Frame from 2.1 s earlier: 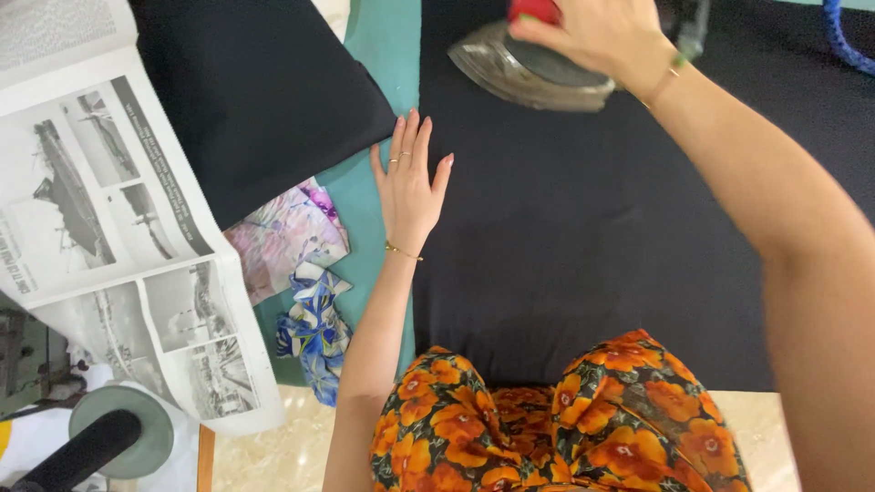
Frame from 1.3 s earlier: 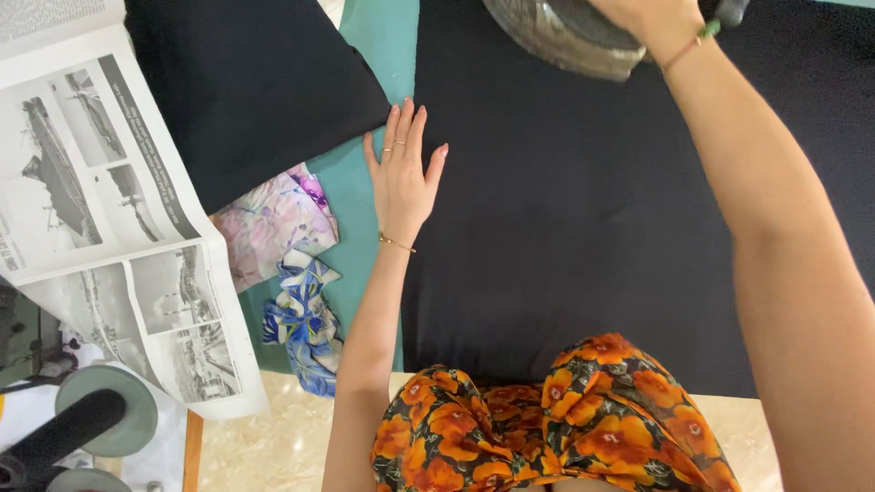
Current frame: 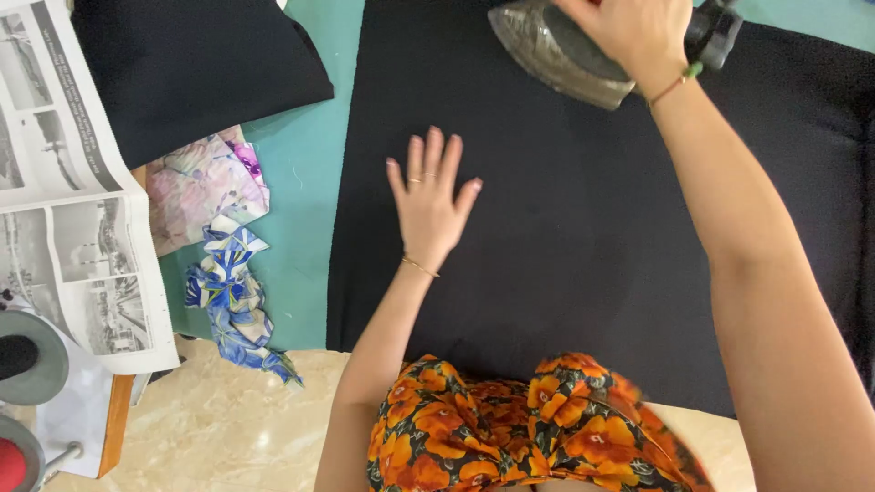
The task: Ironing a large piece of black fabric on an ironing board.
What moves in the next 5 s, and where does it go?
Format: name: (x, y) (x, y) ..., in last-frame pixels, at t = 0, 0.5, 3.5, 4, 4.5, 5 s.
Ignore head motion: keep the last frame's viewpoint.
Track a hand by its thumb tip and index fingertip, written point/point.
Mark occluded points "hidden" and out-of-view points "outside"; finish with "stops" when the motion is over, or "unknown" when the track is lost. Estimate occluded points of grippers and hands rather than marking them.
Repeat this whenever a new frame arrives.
steam iron with red handle: (569, 101) (578, 49) (612, 114) (616, 278) (518, 247) (477, 187)
left hand: (481, 184)/(459, 141) (436, 138)/(407, 101) (537, 241)/(520, 198) (385, 282)/(350, 253) (305, 333)/(308, 321) (277, 313)/(286, 308)

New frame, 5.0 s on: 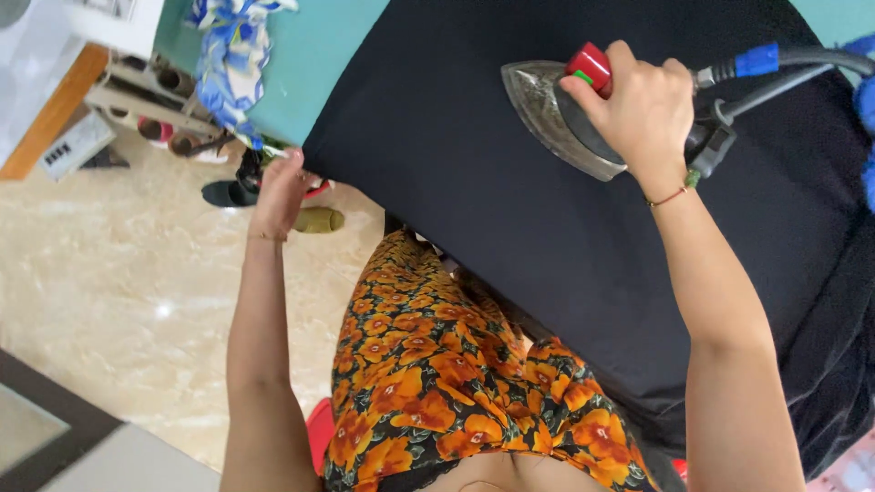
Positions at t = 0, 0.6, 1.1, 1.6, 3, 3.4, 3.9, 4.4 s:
steam iron with red handle: (599, 115) (570, 190) (566, 119) (593, 63) hidden (528, 137) (581, 35) outside
left hand: (298, 151)/(308, 150) (345, 140)/(332, 129) (434, 111)/(422, 61) (444, 75)/(436, 25) (438, 82)/(425, 29) (438, 76)/(427, 29) (452, 87)/(434, 36) (455, 92)/(430, 35)
right hand: (567, 90)/(617, 90) (537, 180)/(583, 176) (545, 91)/(591, 92) (582, 27)/(618, 32) unknown

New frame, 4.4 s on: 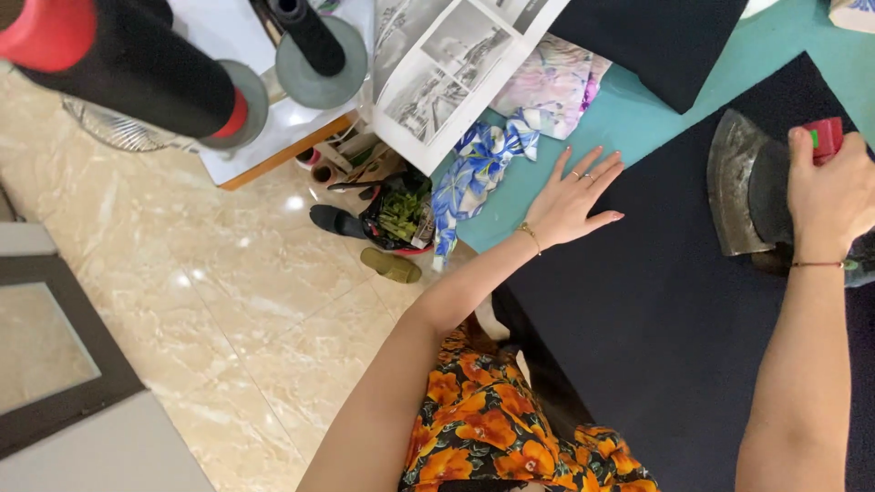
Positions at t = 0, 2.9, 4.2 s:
steam iron with red handle: (779, 184) hidden (713, 173)
left hand: (621, 216)/(619, 163) (587, 206)/(589, 156) (592, 206)/(590, 155)

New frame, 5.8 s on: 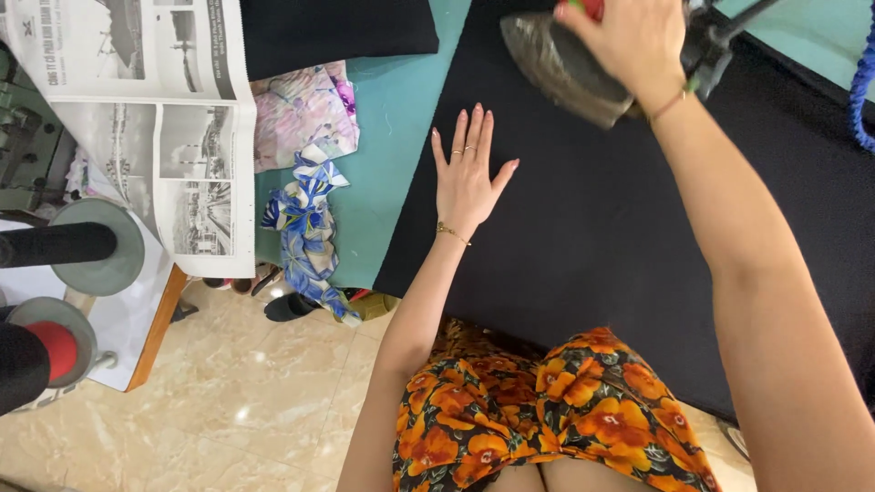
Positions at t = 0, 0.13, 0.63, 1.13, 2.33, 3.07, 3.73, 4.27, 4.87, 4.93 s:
steam iron with red handle: hidden (594, 113) (625, 235) (673, 75) (659, 174) (696, 143) (652, 236) (669, 57) (661, 46) (660, 45)
left hand: (515, 160)/(487, 112) (508, 153)/(484, 111) (517, 156)/(489, 114) (557, 183)/(543, 139) (523, 166)/(504, 123) (489, 156)/(465, 120) (489, 190)/(464, 150) (517, 132)/(496, 92) stops

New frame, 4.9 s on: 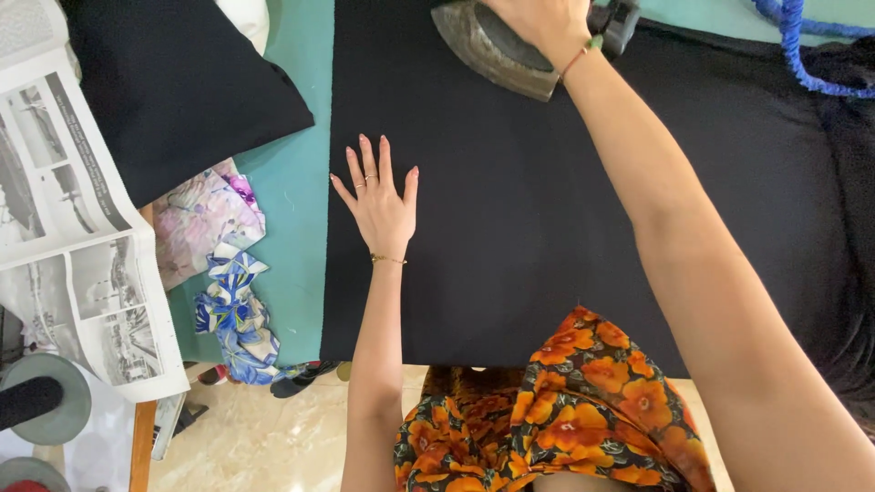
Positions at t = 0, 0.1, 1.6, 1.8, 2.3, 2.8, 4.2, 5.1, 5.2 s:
steam iron with red handle: (519, 56) (518, 55) (460, 142) (467, 209) (425, 145) (429, 136) hidden (484, 158) (503, 204)
left hand: (414, 170)/(383, 140) (414, 168)/(381, 139) (354, 220)/(326, 194) (346, 222)/(318, 195) (346, 186)/(315, 158) (346, 179)/(317, 151) (537, 276)/(518, 226) (575, 350)/(581, 328) (504, 307)/(506, 302)

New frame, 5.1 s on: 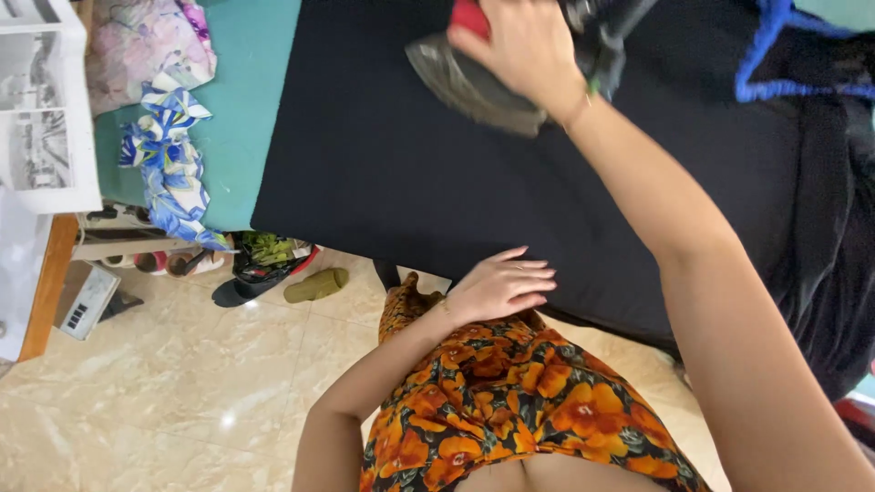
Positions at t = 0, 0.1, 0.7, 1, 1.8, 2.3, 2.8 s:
steam iron with red handle: (499, 75) (507, 132) (499, 161) (497, 41) (518, 185) (550, 98) (568, 28)
left hand: (543, 302)/(552, 283) (484, 246)/(486, 242) (390, 148)/(362, 112) (385, 107)/(358, 72) (368, 88)/(334, 55) (426, 89)/(401, 49) (423, 72)/(399, 32)
right hand: (455, 37)/(483, 10) (463, 117)/(503, 94) (454, 167)/(498, 147) (452, 16)/outside (479, 199)/(518, 181) (507, 83)/(557, 70) outside

